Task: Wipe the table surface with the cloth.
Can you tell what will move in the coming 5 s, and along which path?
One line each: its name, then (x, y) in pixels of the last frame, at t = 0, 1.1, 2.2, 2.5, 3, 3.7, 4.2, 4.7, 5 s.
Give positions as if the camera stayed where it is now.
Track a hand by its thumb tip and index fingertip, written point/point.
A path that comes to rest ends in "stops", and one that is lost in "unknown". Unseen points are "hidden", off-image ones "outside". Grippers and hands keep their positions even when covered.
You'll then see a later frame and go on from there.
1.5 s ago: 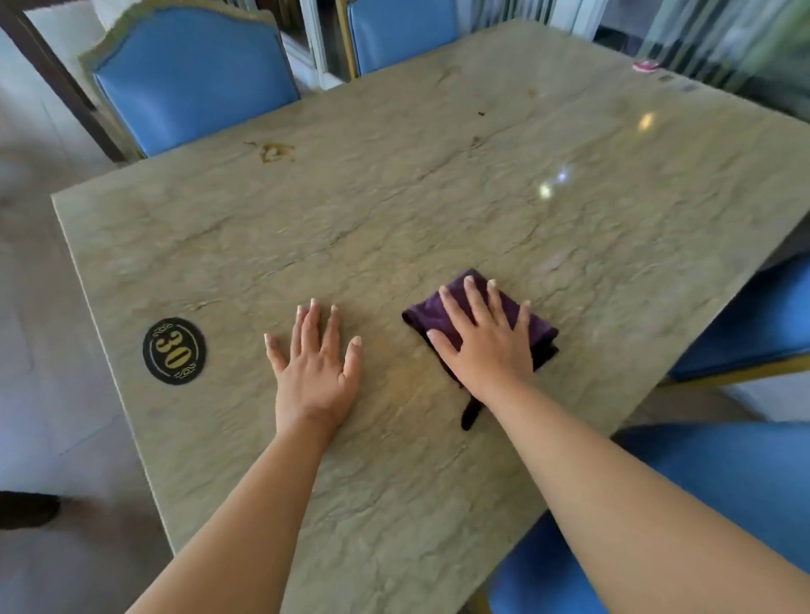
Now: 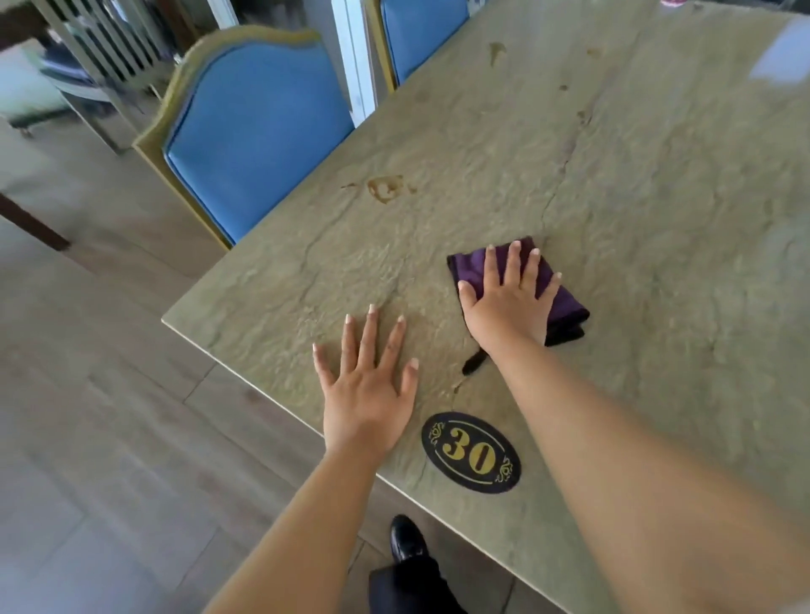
purple cleaning cloth: (516, 296) (371, 275) (342, 222) (245, 286) (315, 234) (344, 195) (339, 211) (357, 180) (407, 183)
left hand: (409, 355)/(394, 311) (401, 279)/(396, 243) (357, 248)/(384, 216) (233, 326)/(280, 298) (309, 272)/(352, 246) (309, 219)/(347, 225) (410, 172)/(446, 159) (417, 170)/(446, 180) (451, 134)/(474, 152)
right hand: (464, 281)/(494, 249) (452, 280)/(468, 260) (363, 310)/(392, 285) (326, 340)/(359, 313) (344, 286)/(382, 266) (371, 256)/(406, 254) (329, 184)/(364, 187) (338, 163)/(369, 153) (414, 160)/(445, 164)

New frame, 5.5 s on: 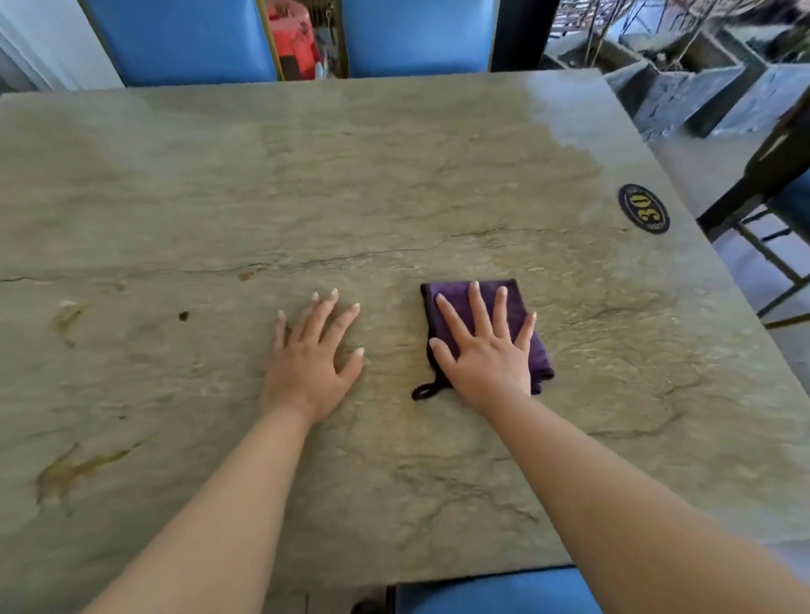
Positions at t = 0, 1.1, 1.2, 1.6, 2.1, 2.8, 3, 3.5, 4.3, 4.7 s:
purple cleaning cloth: (485, 337) (310, 432) (315, 436) (327, 355) (368, 214) (260, 224) (255, 253) (254, 332) (427, 475) (222, 522)
left hand: (358, 350)/(354, 306) (253, 354)/(273, 326) (251, 360)/(273, 330) (234, 338)/(257, 308) (264, 257)/(243, 232) (185, 301)/(178, 278) (181, 300)/(171, 276) (184, 311)/(189, 291) (227, 407)/(255, 371) (194, 400)/(233, 368)
right hand: (435, 336)/(444, 293) (249, 454)/(264, 396) (267, 466)/(271, 408) (277, 354)/(293, 310) (324, 205)/(349, 180) (222, 232)/(216, 201) (237, 274)/(214, 251) (212, 360)/(207, 319) (381, 446)/(418, 408) (150, 548)/(170, 476)

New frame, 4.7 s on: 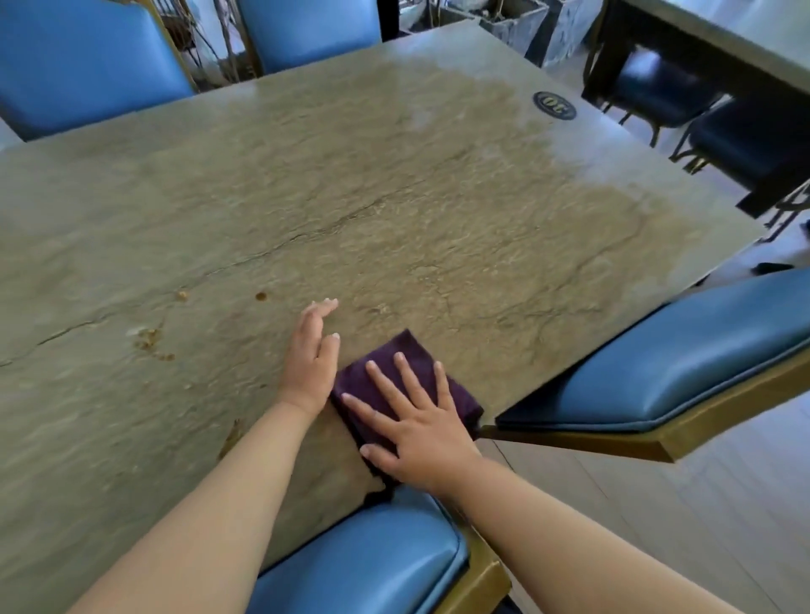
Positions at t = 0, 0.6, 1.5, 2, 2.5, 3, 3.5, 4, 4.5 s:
purple cleaning cloth: (406, 401) (346, 297) (280, 256) (273, 398) (266, 282) (189, 222) (131, 260) (88, 293) (30, 362)
left hand: (331, 334)/(338, 308) (263, 365)/(246, 325) (310, 255)/(276, 229) (298, 416)/(294, 359) (291, 284)/(282, 251) (210, 215)/(195, 192) (148, 255)/(136, 229) (106, 290)/(94, 258) (56, 360)/(26, 337)
right hand: (363, 445)/(346, 392) (301, 317)/(299, 278) (346, 275)/(353, 243) (325, 333)/(324, 298) (314, 304)/(313, 269) (261, 271)/(268, 237) (213, 311)/(213, 270) (196, 302)/(182, 263) (199, 301)/(183, 262)

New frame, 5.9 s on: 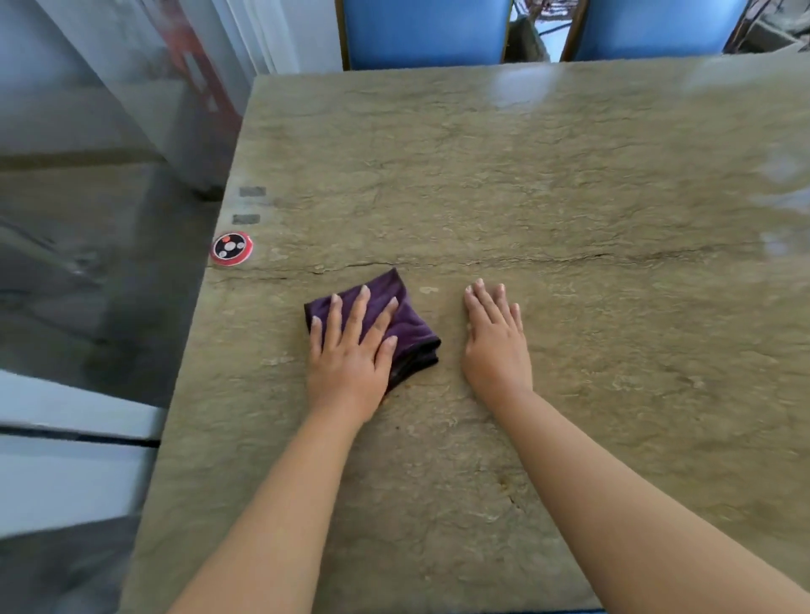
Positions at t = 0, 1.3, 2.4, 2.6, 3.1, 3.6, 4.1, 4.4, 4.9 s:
purple cleaning cloth: (371, 332) (259, 418) (248, 478) (264, 445) (327, 464) (367, 495) (443, 422) (388, 551) (381, 505)
left hand: (391, 336)/(387, 297) (286, 419)/(257, 378) (137, 547)/(124, 493) (145, 541)/(134, 491) (216, 476)/(233, 425) (258, 444)/(283, 404) (286, 444)/(300, 407) (276, 448)/(300, 405) (212, 473)/(240, 427)
right hand: (480, 327)/(475, 280) (347, 338)/(339, 295) (215, 546)/(183, 484) (231, 494)/(210, 435) (293, 524)/(265, 491) (336, 561)/(307, 518) (401, 430)/(403, 378) (392, 611)/(344, 576) (365, 559)/(322, 512)

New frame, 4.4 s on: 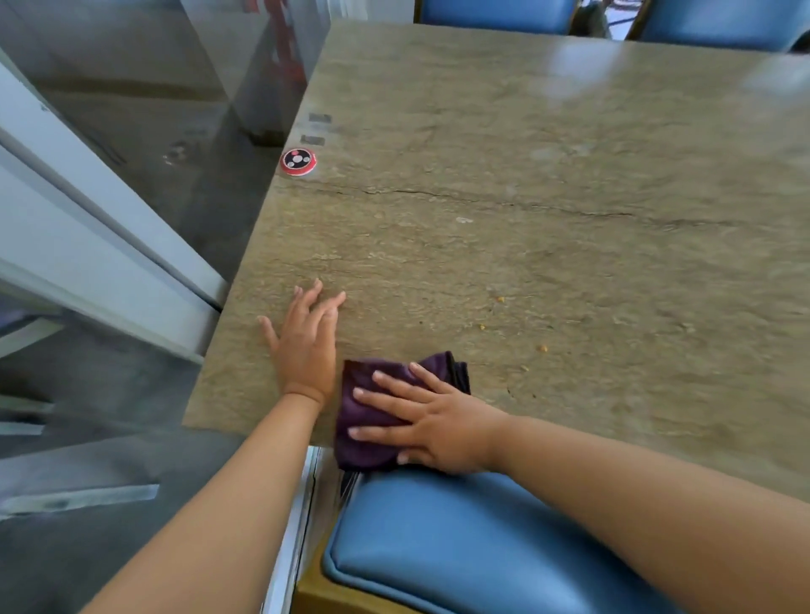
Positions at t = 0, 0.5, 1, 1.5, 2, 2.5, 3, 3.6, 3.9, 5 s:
purple cleaning cloth: (400, 410) (400, 370) (320, 407) (369, 372) (473, 300) (436, 336) (536, 298) (555, 296) (577, 358) (646, 452)
left hand: (324, 308)/(343, 290) (276, 310)/(294, 294) (229, 341)/(241, 318) (273, 326)/(278, 307) (397, 316)/(383, 280) (369, 273)/(384, 257) (465, 297)/(460, 274) (476, 302)/(463, 274) (471, 299)/(461, 274) (544, 326)/(496, 298)
right hand: (397, 452)/(361, 423) (383, 405)/(352, 368) (310, 456)/(273, 429) (340, 413)/(314, 375) (444, 307)/(445, 269) (409, 357)/(405, 327) (553, 281)/(533, 260) (563, 303)/(523, 284) (598, 345)/(553, 338) (623, 458)/(615, 463)

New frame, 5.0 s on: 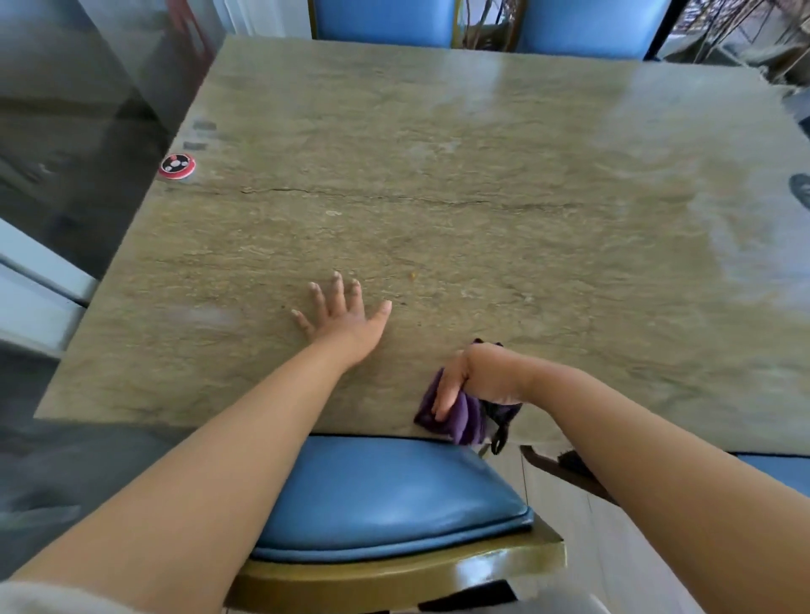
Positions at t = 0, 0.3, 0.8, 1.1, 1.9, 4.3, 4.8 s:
purple cleaning cloth: (464, 403) (481, 268) (423, 266) (470, 338) (517, 367) (558, 417) (534, 419)
left hand: (389, 301)/(356, 280) (398, 301)/(356, 281) (387, 289)/(358, 277) (392, 291)/(358, 277) (395, 292)/(432, 304) (454, 325)/(497, 301) (517, 319)/(490, 298)
right hand: (448, 411)/(436, 415) (495, 271)/(464, 238) (434, 269)/(390, 262) (480, 336)/(448, 347) (538, 357)/(497, 342) (540, 431)/(529, 387) (514, 425)/(496, 385)

